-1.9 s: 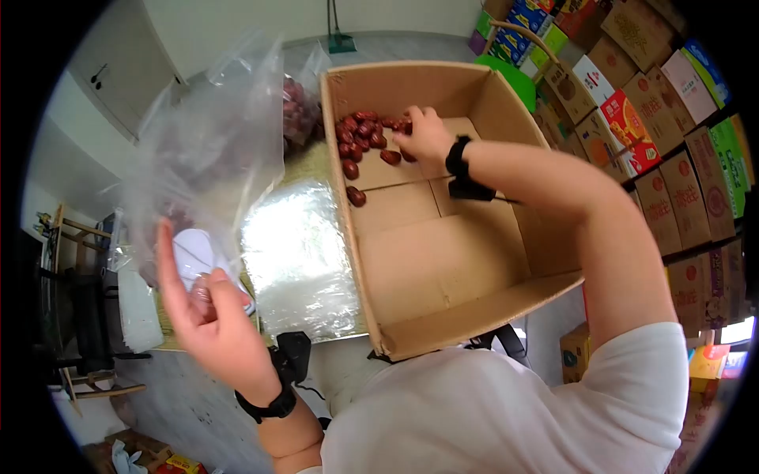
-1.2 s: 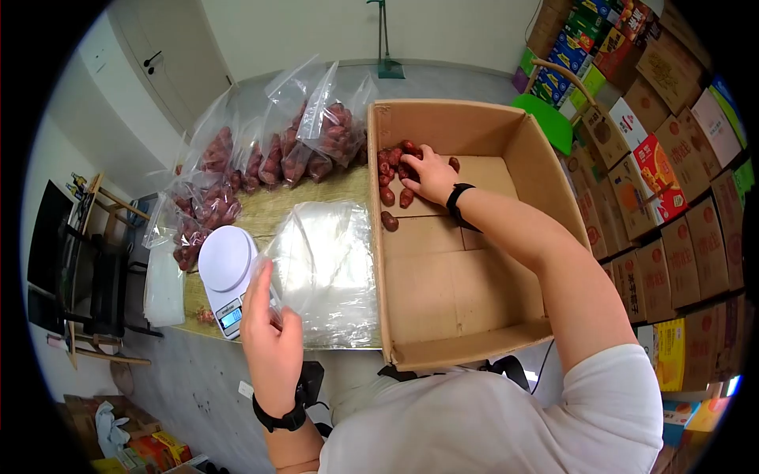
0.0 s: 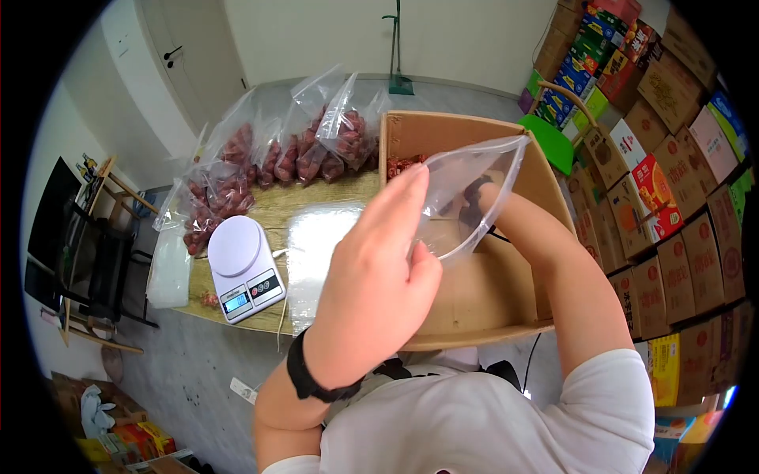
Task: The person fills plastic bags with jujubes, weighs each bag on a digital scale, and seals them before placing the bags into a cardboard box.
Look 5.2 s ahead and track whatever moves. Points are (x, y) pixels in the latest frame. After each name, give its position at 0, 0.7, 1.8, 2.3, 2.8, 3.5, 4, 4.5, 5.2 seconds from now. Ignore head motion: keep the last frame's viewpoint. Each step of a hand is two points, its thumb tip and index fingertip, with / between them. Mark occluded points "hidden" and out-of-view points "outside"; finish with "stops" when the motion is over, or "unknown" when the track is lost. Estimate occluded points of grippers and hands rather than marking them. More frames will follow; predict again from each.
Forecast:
clear zip bag for jujubes: (463, 201) (473, 249) (446, 278) (443, 273) (446, 274) (447, 273) (446, 274) (442, 271) (444, 258)
handful of red jujubes: hidden (539, 208) (468, 241) (452, 283) (430, 269) (406, 252) (417, 262) (403, 306) (411, 291)
handful of red jujubes: hidden (426, 208) (426, 208) (426, 208) (426, 208) (406, 196) (404, 195) (406, 221) (424, 196)
left hand: (410, 245)/(418, 172) (445, 271)/(451, 223) (428, 296)/(436, 261) (430, 294)/(429, 250) (427, 295)/(424, 242) (428, 296)/(427, 243) (427, 294)/(424, 244) (425, 290)/(421, 251) (435, 270)/(431, 235)
right hand: (418, 177)/(412, 167) (554, 194)/(510, 166) (433, 256)/(422, 238) (441, 216)/(432, 211) (452, 216)/(450, 184) (422, 215)/(413, 183) (410, 209)/(399, 183) (416, 204)/(409, 186) (430, 154)/(419, 148)

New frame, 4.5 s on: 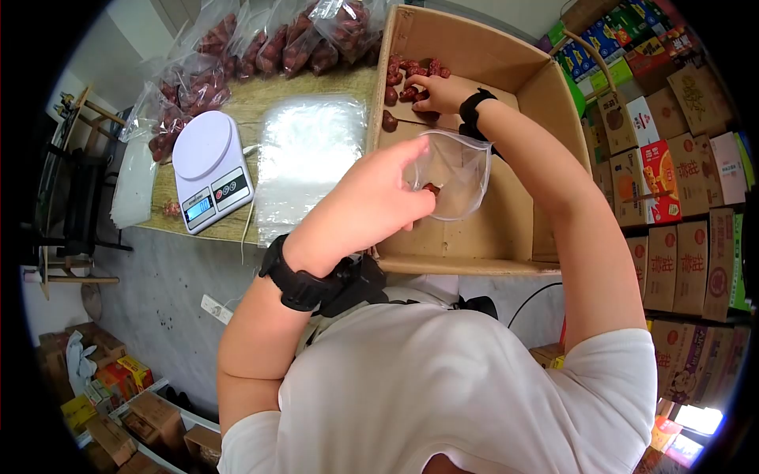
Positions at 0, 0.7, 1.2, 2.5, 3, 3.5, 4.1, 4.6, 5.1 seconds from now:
clear zip bag for jujubes: (448, 178) (453, 161) (452, 178) (462, 162) (457, 177) (460, 166) stops
handful of red jujubes: (417, 97) (487, 16) (518, 98) hidden hidden hidden hidden hidden hidden
handful of red jujubes: (417, 69) (417, 69) (417, 69) (422, 61) (479, 140) hidden hidden hidden hidden
handful of red jujubes: (394, 71) (394, 71) (394, 71) (394, 71) (394, 71) (394, 71) (395, 67) (432, 57) (498, 141)
left hand: (425, 197)/(423, 149) (442, 173)/(437, 133) (447, 173)/(441, 136) (436, 184)/(437, 132) (437, 187)/(439, 133) (440, 188)/(436, 126) (439, 192)/(441, 130) (438, 192)/(439, 130) (451, 185)/(453, 130)
right hand: (417, 106)/(411, 85) (451, 40)/(437, 34) (464, 130)/(445, 124) (417, 67)/(414, 58) (500, 152)/(459, 130) (445, 74)/(441, 65) (387, 77)/(392, 57) (417, 58)/(416, 58) (487, 145)/(461, 131)

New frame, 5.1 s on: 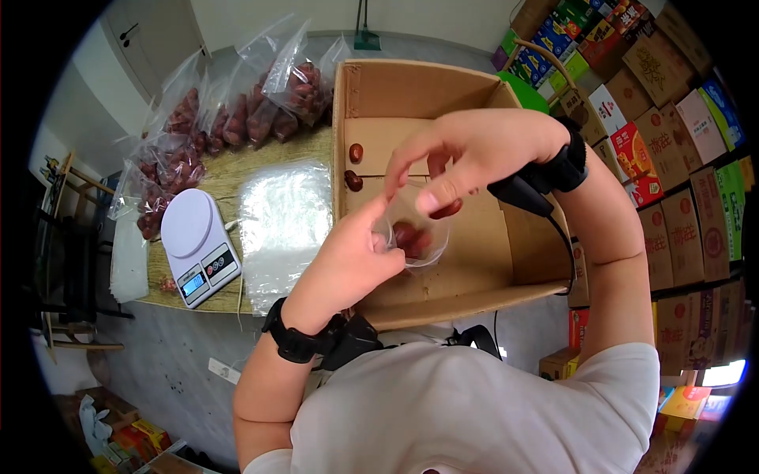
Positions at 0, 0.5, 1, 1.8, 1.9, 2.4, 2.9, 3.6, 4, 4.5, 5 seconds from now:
clear zip bag for jujubes: (415, 231) (427, 233) (424, 235) (406, 217) (412, 197) (386, 150) (146, 199) (162, 203) (162, 217) stops
pair of red jujubes: (355, 167) (355, 168) (396, 128) hidden hidden hidden hidden hidden hidden hidden hidden
left hand: (407, 249)/(404, 191) (398, 258)/(401, 192) (398, 259)/(406, 199) (350, 191)/(399, 141) (332, 138)/(372, 94) (346, 183)/(334, 105) (110, 210)/(128, 188) (150, 218)/(151, 213) (130, 259)/(142, 253) (128, 311)/(139, 304) (119, 255)/(138, 248)
right hand: (431, 208)/(407, 197) (350, 182)/(344, 151) (395, 143)/(383, 132) (500, 192)/(514, 166) (506, 174)/(524, 157) (472, 73)/(496, 67) (540, 99)/(526, 78) (505, 116)/(494, 108) (501, 118)/(490, 112) (494, 120)/(485, 116) (488, 125)/(480, 124)

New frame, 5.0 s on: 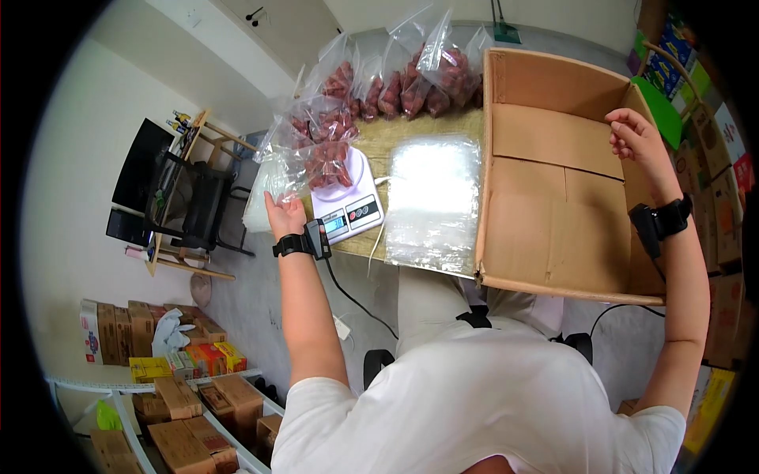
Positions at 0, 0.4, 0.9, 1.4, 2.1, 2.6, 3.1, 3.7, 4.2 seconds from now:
clear zip bag for jujubes: (311, 167) (315, 152) (477, 95) (610, 105) (587, 116) (583, 129) (583, 131) (584, 135) (583, 138)
left hand: (262, 189)/(282, 188) (271, 134)/(281, 127) outside (593, 45)/(587, 36) (594, 87)/(601, 98) (564, 56)/(563, 61) (552, 65)/(549, 67) (583, 73)/(570, 67) (595, 83)/(586, 76)
right hand: (615, 119)/(609, 117) (616, 121)/(611, 122) (635, 128)/(612, 90) (653, 96)/(634, 115) (623, 107)/(612, 115) (613, 119)/(608, 131) (615, 121)/(609, 133) (612, 123)/(606, 135) (608, 129)/(602, 134)

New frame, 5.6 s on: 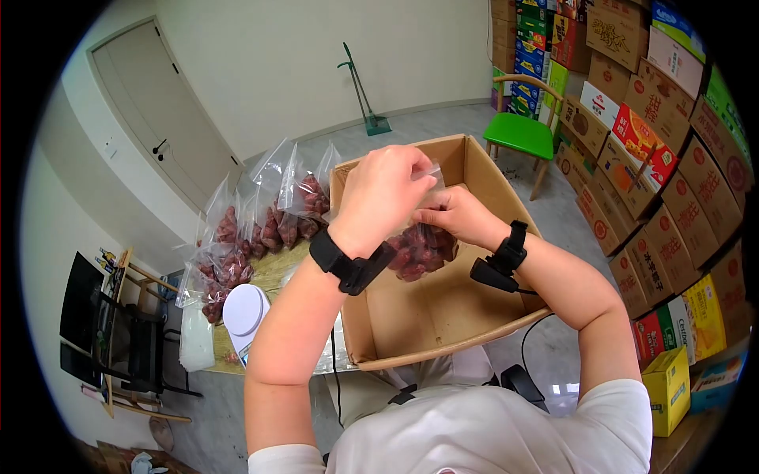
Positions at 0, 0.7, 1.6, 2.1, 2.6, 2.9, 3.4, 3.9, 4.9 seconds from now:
clear zip bag for jujubes: (419, 231) (420, 235) (388, 203) (357, 189) (317, 204) stops
filled bag of jujubes: (305, 193) (305, 193) (305, 193) (305, 193) (305, 193) (301, 193) (303, 160) (423, 164) (415, 171)
left hand: (424, 171)/(419, 165) (415, 175)/(407, 169) (335, 279)/(334, 256) (355, 318)/(354, 278) stops
right hand: (416, 213)/(420, 218) (416, 217)/(417, 219) (404, 180)/(403, 187) (375, 173)/(380, 182) (292, 172)/(292, 155) (280, 179)/(288, 174) (294, 99)/(299, 91) (416, 112)/(411, 112) (422, 175)/(439, 174)

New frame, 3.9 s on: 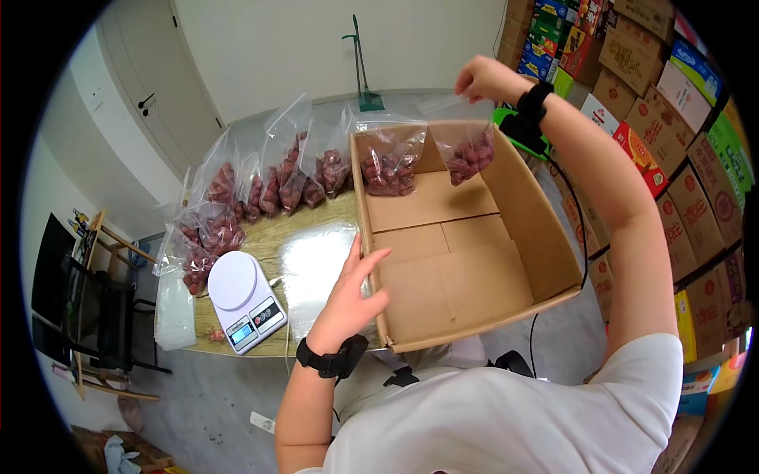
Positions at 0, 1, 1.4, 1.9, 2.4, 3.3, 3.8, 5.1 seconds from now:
filled bag of jujubes: (465, 142) (437, 149) (438, 152) (436, 156) (430, 162) stops
filled bag of jujubes: (288, 145) (288, 145) (288, 145) (288, 145) (283, 150) (301, 110) (464, 126) (452, 154)
right hand: (466, 90)/(460, 89) (444, 154)/(459, 156) (443, 149)/(447, 150) (450, 126)/(459, 126) (280, 140)/(277, 115) (302, 62)/(303, 67) (473, 82)/(471, 87) (454, 160)/(479, 129)

